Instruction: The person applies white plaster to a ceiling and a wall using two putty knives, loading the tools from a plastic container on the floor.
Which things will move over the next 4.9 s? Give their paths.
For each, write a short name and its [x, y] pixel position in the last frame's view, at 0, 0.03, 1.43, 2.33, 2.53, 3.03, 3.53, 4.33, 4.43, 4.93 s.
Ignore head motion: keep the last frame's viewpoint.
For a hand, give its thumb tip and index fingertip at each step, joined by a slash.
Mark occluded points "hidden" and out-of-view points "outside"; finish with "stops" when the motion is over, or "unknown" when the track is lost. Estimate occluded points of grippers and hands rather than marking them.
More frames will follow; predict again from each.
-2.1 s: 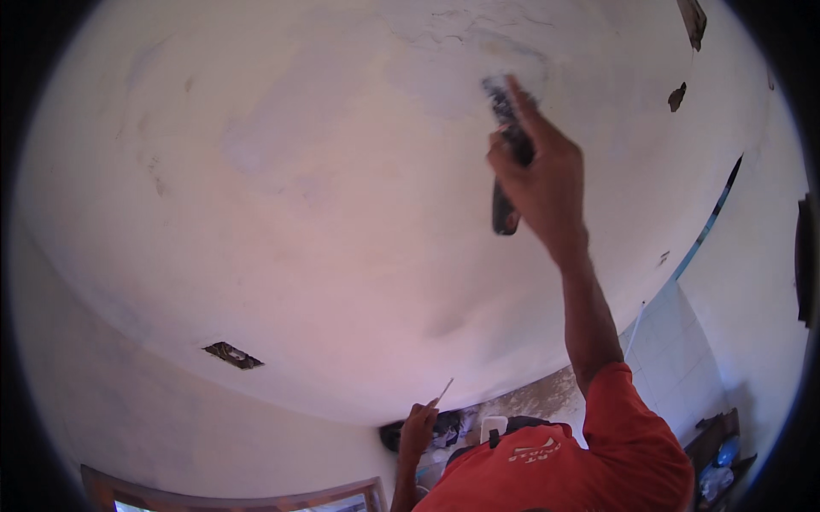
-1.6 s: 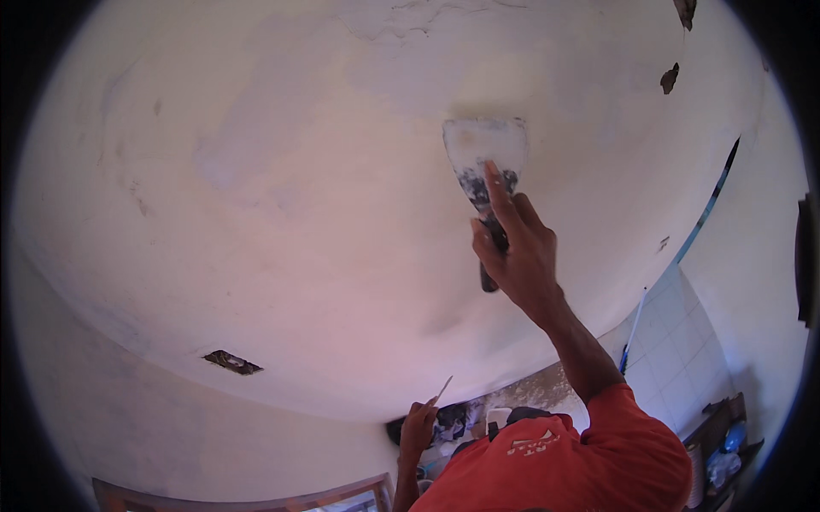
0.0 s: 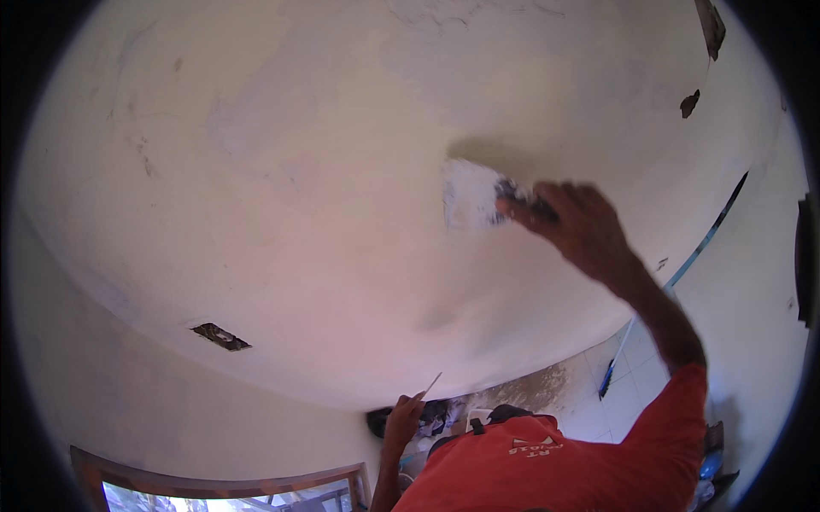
wide putty knife with black handle: [500, 198] [494, 188] [573, 273] [542, 318] [541, 324] [571, 301] [564, 342] [523, 228] [555, 210] [520, 188]
narrow putty knife: [425, 392] [425, 391] [458, 332] [481, 337] [485, 341] [472, 315] [445, 328] [428, 366] stops
left hand: [422, 405]/[422, 393] [423, 403]/[423, 392] [448, 339]/[456, 354] [468, 339]/[471, 362] [470, 344]/[472, 366] [463, 332]/[469, 321] [428, 342]/[444, 315] [425, 384]/[425, 361] stops
right hand: [539, 219]/[503, 203] [535, 206]/[498, 192] [598, 293]/[565, 292] [572, 321]/[562, 292] [567, 325]/[557, 293] [585, 323]/[586, 287] [595, 334]/[592, 364] [513, 253]/[535, 206] [529, 238]/[558, 192] [496, 230]/[522, 176]

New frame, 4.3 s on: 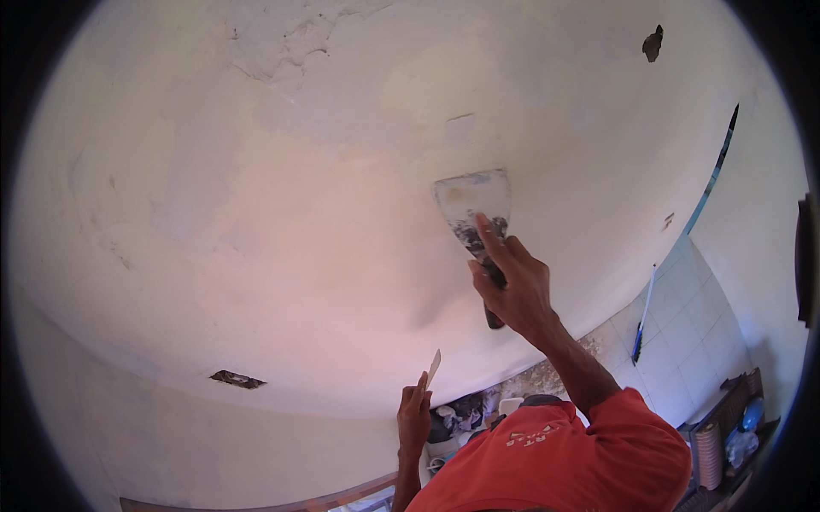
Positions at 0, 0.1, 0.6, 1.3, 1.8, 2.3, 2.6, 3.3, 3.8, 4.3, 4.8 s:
wide putty knife with black handle: [479, 232] [508, 206] [460, 193] [418, 250] [491, 216] [447, 228] [477, 176] [421, 279] [486, 324] [511, 307] [539, 234]
narrow putty knife: [429, 376] [431, 377] [434, 377] [434, 377] [433, 383] [439, 378] [444, 378] [434, 380] [428, 362] [427, 369] [408, 381]
left hand: [430, 394]/[425, 372] [429, 394]/[424, 373] [432, 395]/[429, 375] [431, 396]/[428, 375] [432, 399]/[430, 379] [434, 394]/[434, 376] [439, 394]/[438, 376] [432, 396]/[434, 386] [421, 370]/[433, 381] [415, 378]/[427, 388] [404, 386]/[410, 397]
right hand: [476, 259]/[485, 206] [486, 242]/[505, 186] [447, 241]/[456, 182] [430, 278]/[428, 222] [488, 244]/[492, 196] [448, 258]/[456, 201] [468, 220]/[478, 167] [438, 306]/[433, 253] [512, 332]/[490, 315] [535, 319]/[509, 295] [584, 246]/[552, 229]

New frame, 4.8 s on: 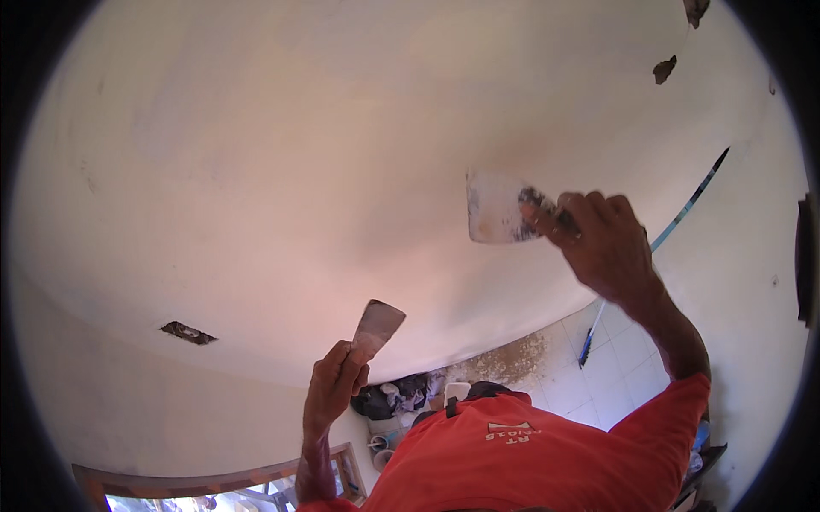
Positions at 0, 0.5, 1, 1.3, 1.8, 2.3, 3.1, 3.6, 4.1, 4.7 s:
wide putty knife with black handle: [521, 212] [523, 70] [513, 116] [556, 116] [551, 129] [547, 167] [416, 238] [389, 241] [348, 113] [371, 149]
narrow putty knife: [366, 344] [368, 346] [376, 337] [371, 347] [367, 350] [363, 364] [382, 362] [397, 365] [390, 374] [392, 373]
left hand: [362, 349]/[366, 361] [363, 352]/[365, 363] [368, 344]/[369, 355] [367, 351]/[369, 364] [364, 356]/[366, 369] [361, 369]/[364, 381] [381, 368]/[381, 380] [394, 372]/[395, 382] [386, 380]/[388, 389] [387, 377]/[389, 388]
right hand: [563, 232]/[536, 209] [572, 63]/[527, 62] [554, 136]/[517, 114] [588, 141]/[559, 115] [573, 156]/[550, 130] [527, 184]/[551, 153] [412, 260]/[426, 213] [394, 270]/[392, 222] [331, 137]/[357, 84] [361, 194]/[375, 138]

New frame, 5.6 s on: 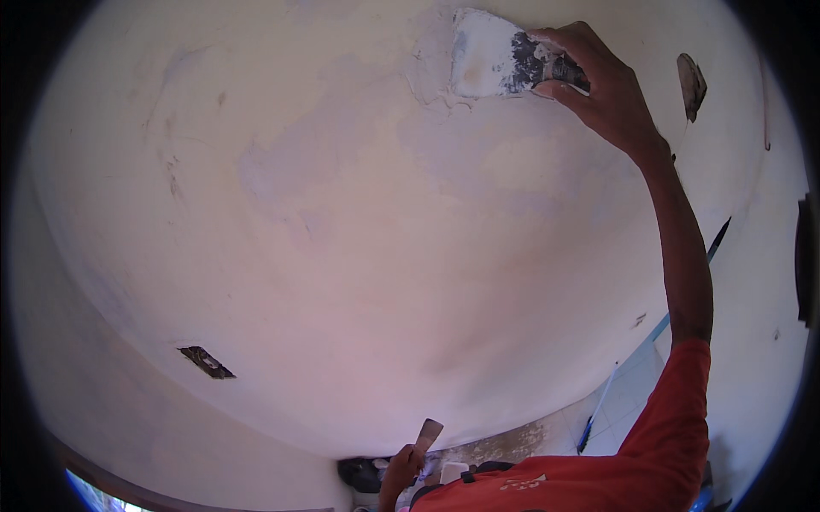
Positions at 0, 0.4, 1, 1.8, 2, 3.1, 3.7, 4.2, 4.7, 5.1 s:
wide putty knife with black handle: [519, 60] [541, 53] [535, 58] [540, 59] [553, 57] [563, 57] [572, 23] outside outside outside
narrow putty knife: [423, 444] [420, 447] [422, 445] [420, 445] [419, 447] [420, 442] [422, 440] [431, 433] [433, 420] [432, 423]
left hand: [418, 452]/[417, 458] [418, 452]/[416, 461] [420, 451]/[418, 457] [417, 451]/[416, 460] [418, 452]/[416, 461] [419, 452]/[414, 451] [418, 449]/[417, 452] [429, 441]/[428, 445] [427, 437]/[430, 435] [424, 439]/[424, 435]
right hand: [549, 84]/[536, 33] [563, 75]/[553, 29] [552, 85]/[553, 39] [563, 86]/[564, 38] [571, 83]/[574, 38] [582, 82]/[587, 38] [599, 56]/[590, 20] [587, 14]/outside outside [605, 7]/outside

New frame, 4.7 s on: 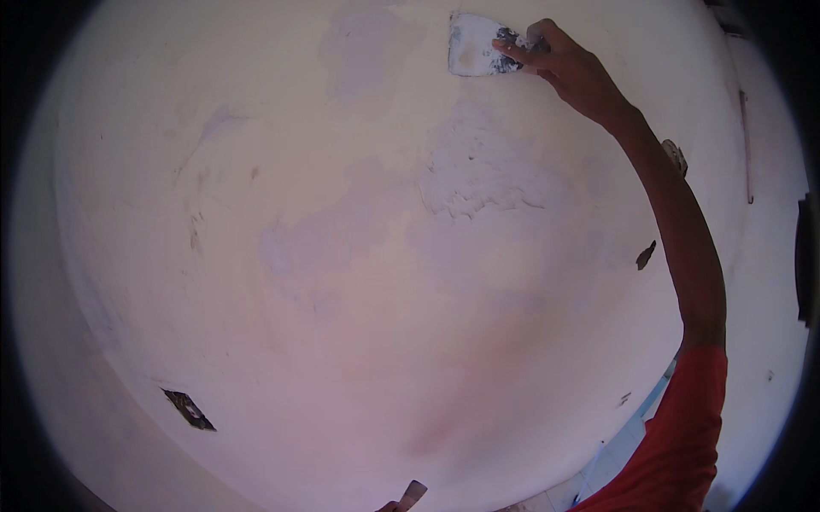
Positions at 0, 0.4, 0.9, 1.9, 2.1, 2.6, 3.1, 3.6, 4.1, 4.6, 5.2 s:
wide putty knife with black handle: [496, 47] [565, 81] [520, 71] [545, 150] [647, 253] [542, 473] [558, 91] [540, 68] [518, 35] [538, 39] outside
narrow putty knife: [409, 499] [408, 502] [400, 504] [261, 485] [283, 490] [353, 466] [379, 484] [360, 489] [368, 481] [381, 477] [384, 482]
left hand: outside outside outside [269, 492]/[277, 498] [289, 497]/[299, 507] [349, 472]/[352, 484] [376, 496]/[382, 495] [361, 499]/[367, 500] [369, 495]/[373, 495] [378, 488]/[386, 490] [382, 494]/[388, 496]
right hand: [536, 70]/[503, 46] [583, 109]/[563, 77] [548, 76]/[538, 96] [589, 150]/[566, 192] [660, 275]/[627, 280] [537, 476]/[541, 469] [585, 133]/[562, 89] [570, 95]/[543, 68] [523, 52]/[516, 33] [540, 62]/[536, 44] [442, 3]/outside

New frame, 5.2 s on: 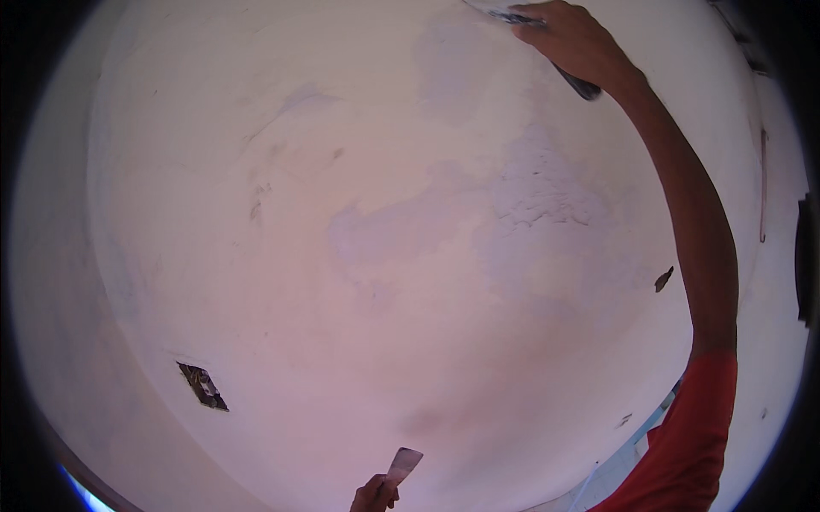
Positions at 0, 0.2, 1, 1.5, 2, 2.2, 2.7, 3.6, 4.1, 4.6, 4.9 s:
wide putty knife with black handle: [523, 20] [480, 54] [523, 140] [522, 137] [556, 372] [552, 396] [534, 424] [525, 464] [510, 464] [512, 471] [521, 478]
narrow putty knife: [397, 474] [400, 479] [401, 478] [411, 472] [437, 445] [451, 450] [472, 467] [469, 475] [470, 479] [462, 480] [459, 475]
left hand: [394, 485]/[399, 488] [399, 489]/[405, 490] [398, 487]/[404, 490] [410, 477]/[410, 485] [430, 449]/[436, 455] [443, 451]/[448, 460] [459, 472]/[460, 481] [457, 475]/[457, 485] [453, 479]/[450, 489] [451, 478]/[447, 488] [449, 475]/[444, 485]
right hand: [519, 32]/[519, 20] [487, 67]/[483, 44] [528, 156]/[523, 125] [531, 151]/[524, 122] [581, 379]/[554, 379] [569, 407]/[546, 398] [546, 442]/[540, 422] [538, 449]/[533, 466] [521, 452]/[515, 466] [516, 464]/[519, 479] [525, 465]/[527, 481]

